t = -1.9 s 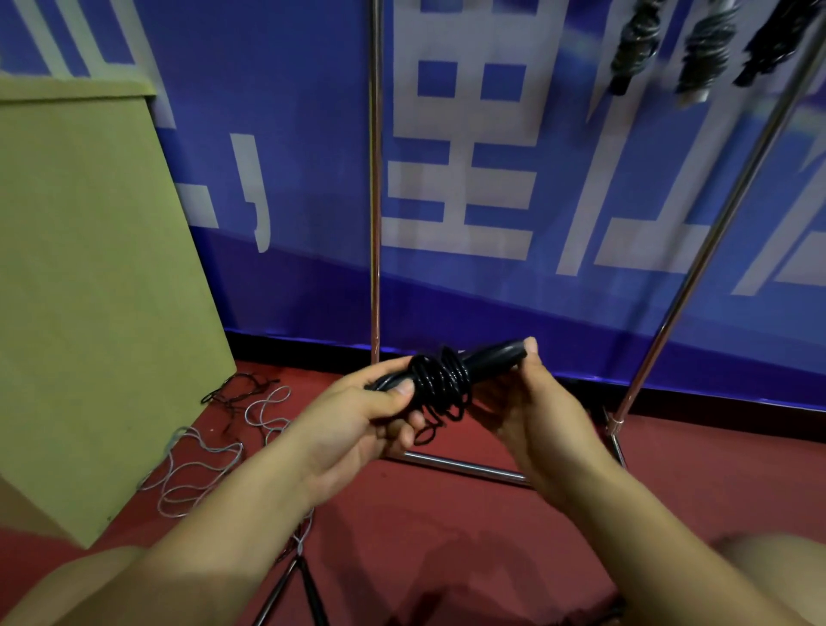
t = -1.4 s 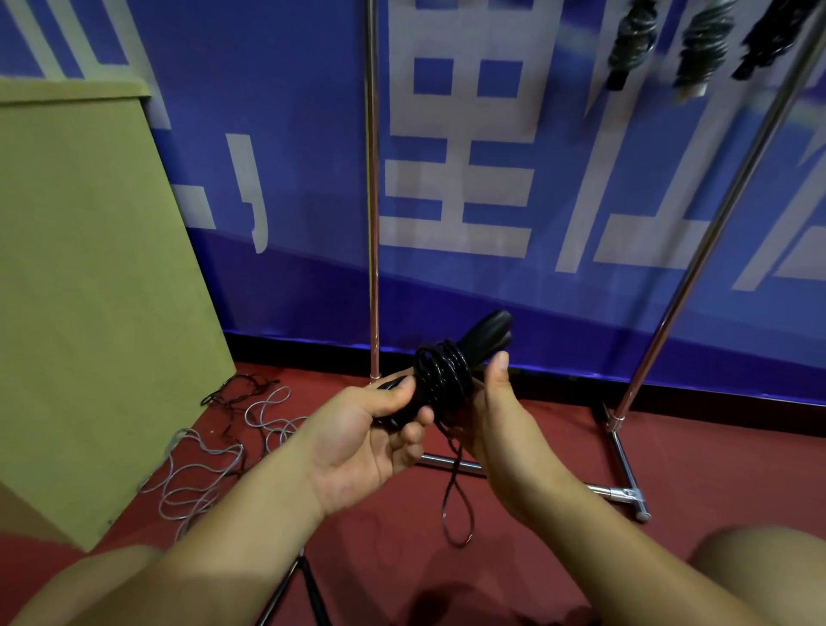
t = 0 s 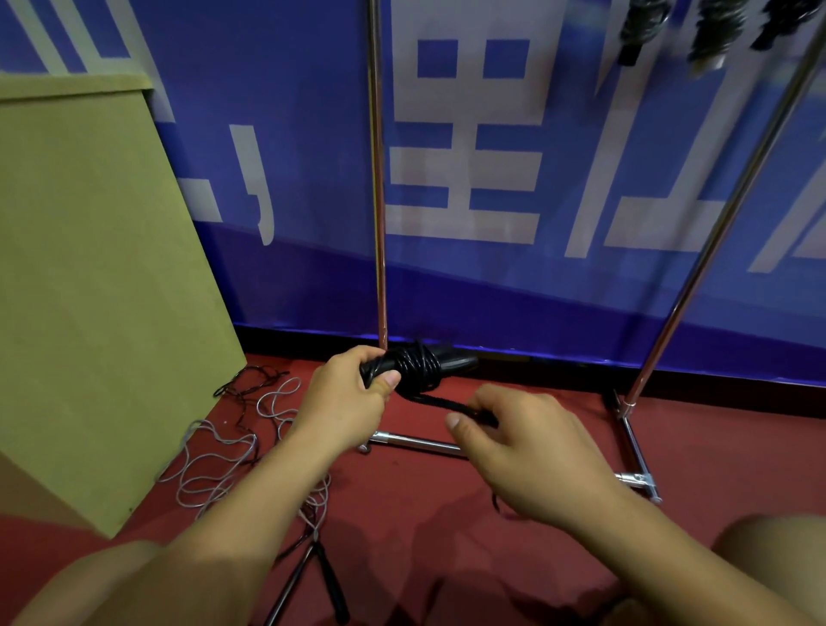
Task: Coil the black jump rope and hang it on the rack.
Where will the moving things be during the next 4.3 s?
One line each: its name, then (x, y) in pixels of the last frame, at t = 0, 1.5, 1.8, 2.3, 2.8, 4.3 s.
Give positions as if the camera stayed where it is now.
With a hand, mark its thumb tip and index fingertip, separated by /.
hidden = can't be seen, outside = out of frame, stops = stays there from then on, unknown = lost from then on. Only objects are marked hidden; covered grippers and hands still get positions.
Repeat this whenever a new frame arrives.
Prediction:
black jump rope: (417, 368) (446, 363) (447, 368) (430, 368) (428, 422) (511, 427)
left hand: (392, 369)/(391, 356) (413, 381)/(423, 351) (419, 376)/(419, 352) (407, 379)/(409, 343) (413, 422)/(412, 387) (448, 412)/(451, 390)
right hand: (451, 407)/(479, 429) (448, 394)/(430, 406) (416, 439)/(405, 422) (417, 457)/(408, 436) (451, 424)/(461, 439) (465, 406)/(471, 415)

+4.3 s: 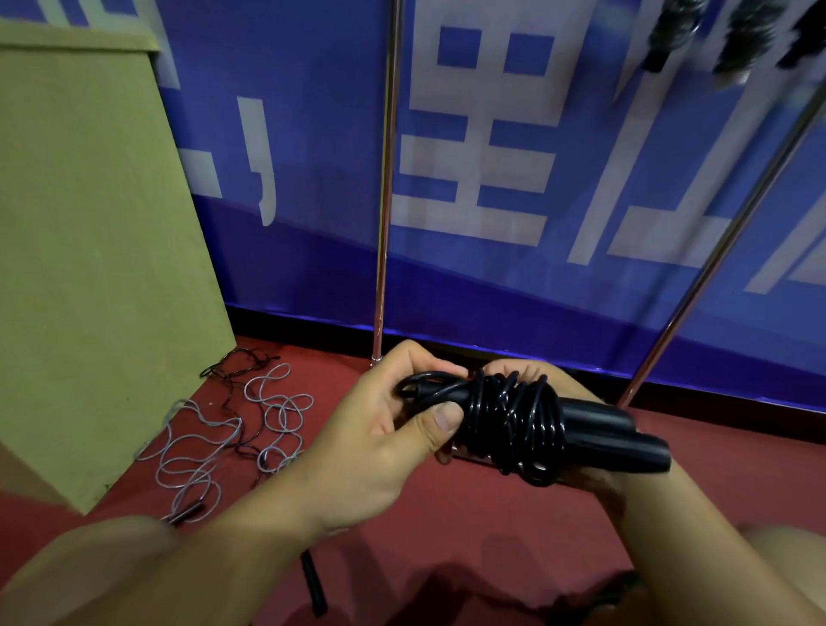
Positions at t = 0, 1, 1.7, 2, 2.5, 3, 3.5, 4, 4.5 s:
black jump rope: (519, 426) (461, 376) (441, 432) (452, 453) (434, 463) (429, 450) (414, 473) (432, 469) (432, 465)
left hand: (459, 406)/(462, 384) (441, 352)/(419, 366) (442, 397)/(438, 393) (459, 401)/(449, 405) (450, 354)/(453, 414) (425, 337)/(494, 396) (473, 384)/(485, 415) (480, 398)/(480, 419) (453, 360)/(481, 395)
right hand: (470, 402)/(475, 412) (441, 442)/(436, 443) (463, 417)/(469, 442) (478, 380)/(489, 427) (482, 370)/(486, 402) (476, 394)/(482, 370) (476, 380)/(474, 367) (481, 366)/(477, 373) (476, 374)/(461, 364)

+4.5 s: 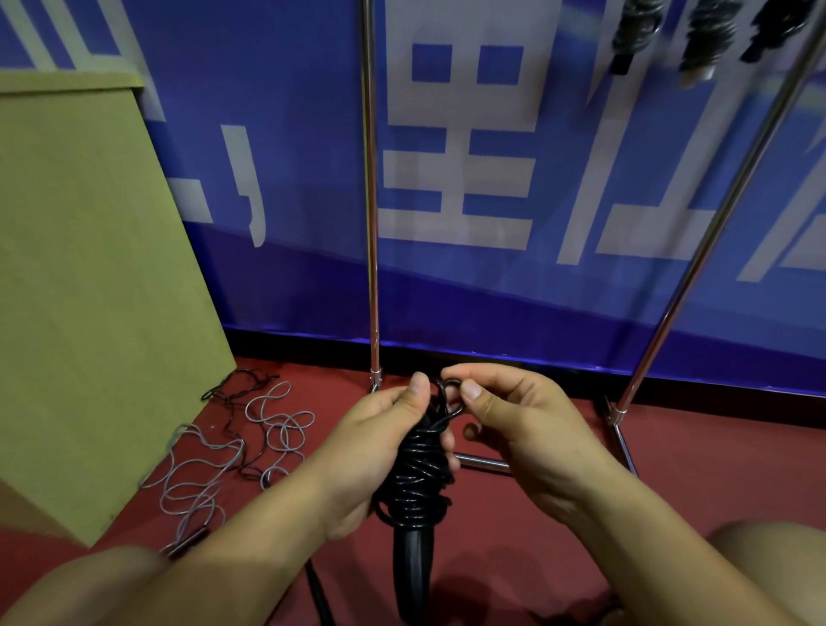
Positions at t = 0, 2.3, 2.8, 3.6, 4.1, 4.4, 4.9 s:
black jump rope: (416, 480) (426, 444) (440, 448) (453, 482) (428, 452) (408, 449) (431, 469)
left hand: (431, 373)/(463, 406) (428, 380)/(434, 399) unknown
right hand: (457, 386)/(439, 377) (437, 399)/(426, 416) (470, 386)/(450, 400) (467, 389)/(475, 384) (448, 380)/(419, 396) (419, 385)/(396, 421) (412, 416)/(393, 463)

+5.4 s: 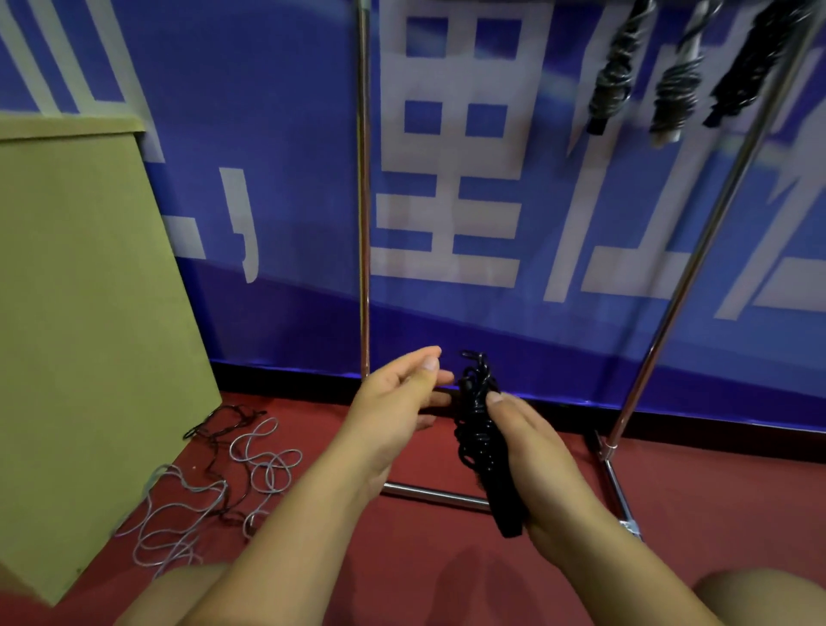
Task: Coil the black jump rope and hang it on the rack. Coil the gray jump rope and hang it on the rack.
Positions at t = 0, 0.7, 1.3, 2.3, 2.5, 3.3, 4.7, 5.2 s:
black jump rope: (481, 439) (451, 423) (544, 187) (555, 73) stops
gray jump rope with black handles: (266, 471) (266, 471) (266, 471) (266, 471) (266, 471) (266, 471) (367, 590) (421, 476)
left hand: (433, 357)/(447, 345) (456, 342)/(468, 329) (551, 111)/(563, 101) (559, 20)/(557, 2) (540, 71)/(543, 52) (291, 493)/(292, 506) (373, 603)/(371, 591) (441, 477)/(449, 460)
right hand: (486, 395)/(461, 399) (459, 386)/(449, 359) (566, 128)/(554, 118) (576, 3)/(562, 37) (548, 121)/(544, 148) (359, 460)/(368, 482) (399, 558)/(399, 578) (459, 388)/(441, 413)

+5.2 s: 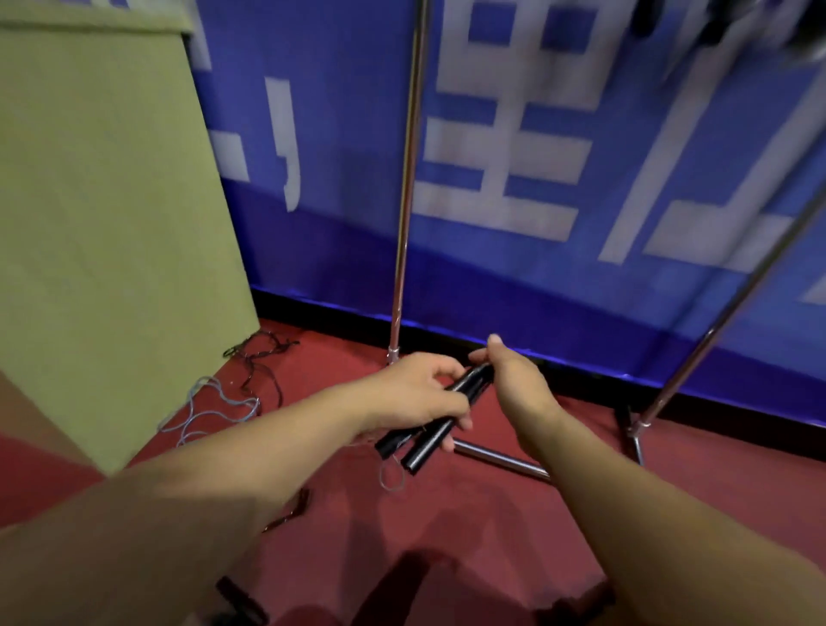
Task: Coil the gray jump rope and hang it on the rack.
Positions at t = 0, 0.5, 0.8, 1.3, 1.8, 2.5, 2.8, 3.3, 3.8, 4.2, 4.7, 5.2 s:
gray jump rope with black handles: (439, 416) (463, 380) (476, 383) (460, 402) (416, 392) (382, 375) (296, 367) (364, 386) (423, 443) (441, 485) (434, 489) (385, 425)
left hand: (459, 419)/(470, 404) (467, 380)/(482, 352) (462, 403)/(483, 366) (427, 397)/(429, 377) (459, 400)/(470, 407) (403, 368)/(416, 362) (322, 354)/(333, 347) (368, 405)/(367, 418) (425, 467)/(436, 467) (449, 526)/(456, 493) (454, 518)/(452, 516) (392, 439)/(378, 440)
right hand: (490, 335)/(468, 358) (539, 323)/(517, 331) (533, 346)/(527, 354) (544, 396)/(527, 397) (481, 412)/(453, 407) (437, 425)/(417, 452) (429, 476)/(458, 497) (483, 428)/(504, 459) (494, 413)/(488, 438) (483, 412)/(468, 427) (473, 422)/(463, 452) (480, 442)/(462, 454)

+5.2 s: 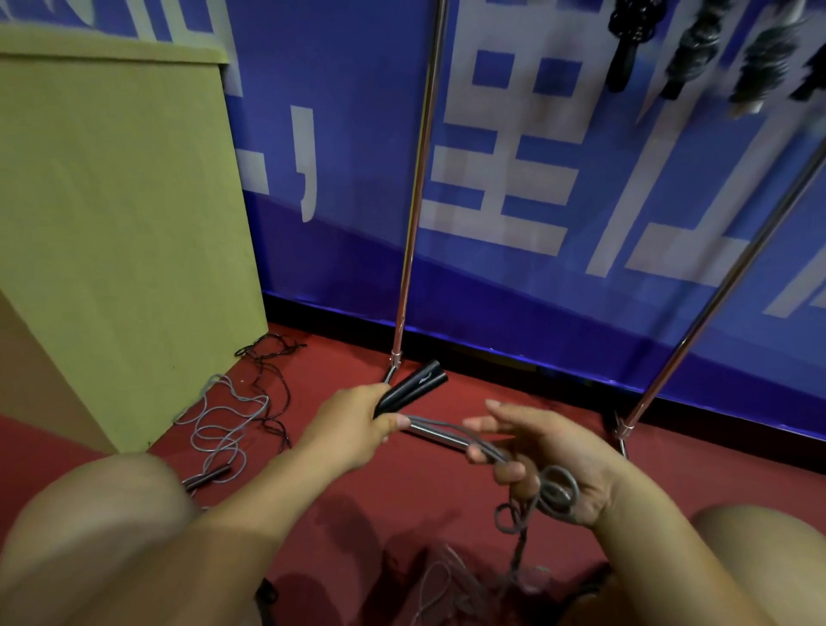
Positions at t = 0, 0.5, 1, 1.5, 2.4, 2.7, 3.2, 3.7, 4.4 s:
gray jump rope with black handles: (405, 395) (426, 443) (457, 450) (447, 467) (467, 463) (444, 407) (423, 389) (401, 369) (409, 384)
left hand: (406, 415)/(394, 416) (420, 467)/(413, 469) (453, 476)/(443, 487) (443, 492)/(425, 504) (461, 506)/(473, 500) (453, 431)/(453, 440) (428, 407)/(419, 418) (410, 382)/(402, 395) (414, 402)/(403, 412)
right hand: (483, 407)/(467, 423) (526, 387)/(517, 398) (512, 381)/(501, 383) (472, 413)/(480, 422) (460, 417)/(470, 416) (460, 420)/(466, 435) (440, 424)/(437, 429) (458, 405)/(455, 420) (434, 433)/(460, 458)

